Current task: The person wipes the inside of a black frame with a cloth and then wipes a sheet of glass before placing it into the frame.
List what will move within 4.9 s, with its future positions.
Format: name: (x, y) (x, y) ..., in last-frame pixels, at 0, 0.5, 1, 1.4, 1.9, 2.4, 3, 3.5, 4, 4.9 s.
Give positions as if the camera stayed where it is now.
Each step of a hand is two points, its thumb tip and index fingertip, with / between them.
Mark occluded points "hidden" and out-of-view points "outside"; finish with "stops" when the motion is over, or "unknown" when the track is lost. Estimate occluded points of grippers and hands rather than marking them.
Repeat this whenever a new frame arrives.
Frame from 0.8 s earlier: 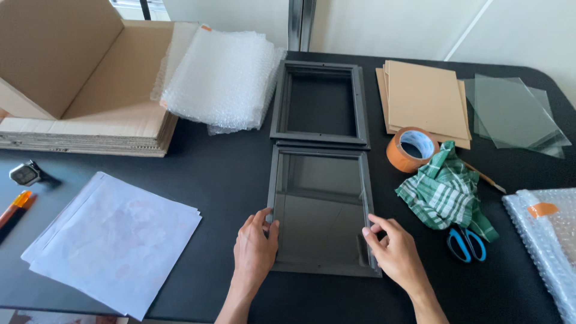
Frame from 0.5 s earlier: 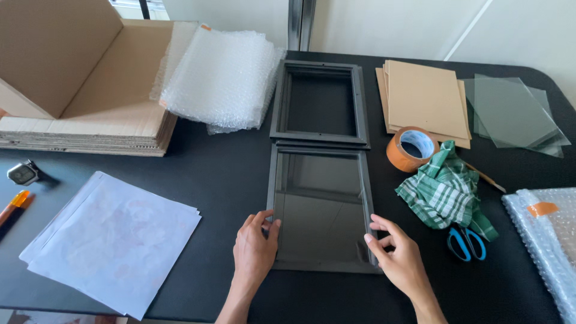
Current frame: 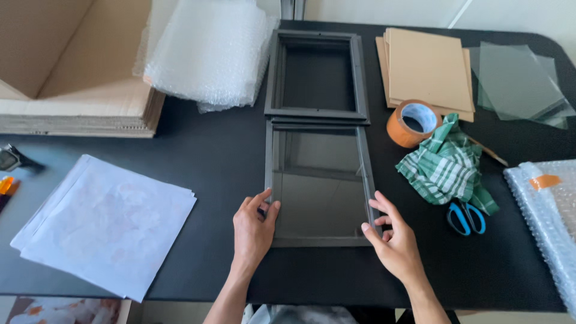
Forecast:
left hand: (276, 203)/(269, 189) (277, 205)/(269, 188) (279, 208)/(269, 188) (280, 208)/(273, 193) (280, 207)/(274, 194) (280, 207)/(270, 190) (279, 206)/(272, 189) (276, 208)/(270, 191) (273, 212)/(269, 194) (282, 178)/(277, 165)
right hand: (366, 226)/(376, 194) (358, 239)/(374, 195) (358, 242)/(369, 200) (362, 242)/(377, 198) (360, 241)/(377, 194) (361, 241)/(380, 190) (358, 239)/(374, 195) (357, 238)/(373, 194) (351, 234)/(361, 213) (297, 166)/(285, 148)

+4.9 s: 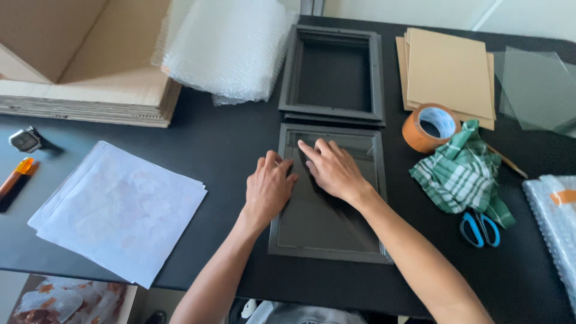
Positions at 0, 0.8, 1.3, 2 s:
right hand: (310, 165)/(299, 147) (336, 148)/(332, 143) (404, 124)/(407, 121) (357, 171)/(365, 167)

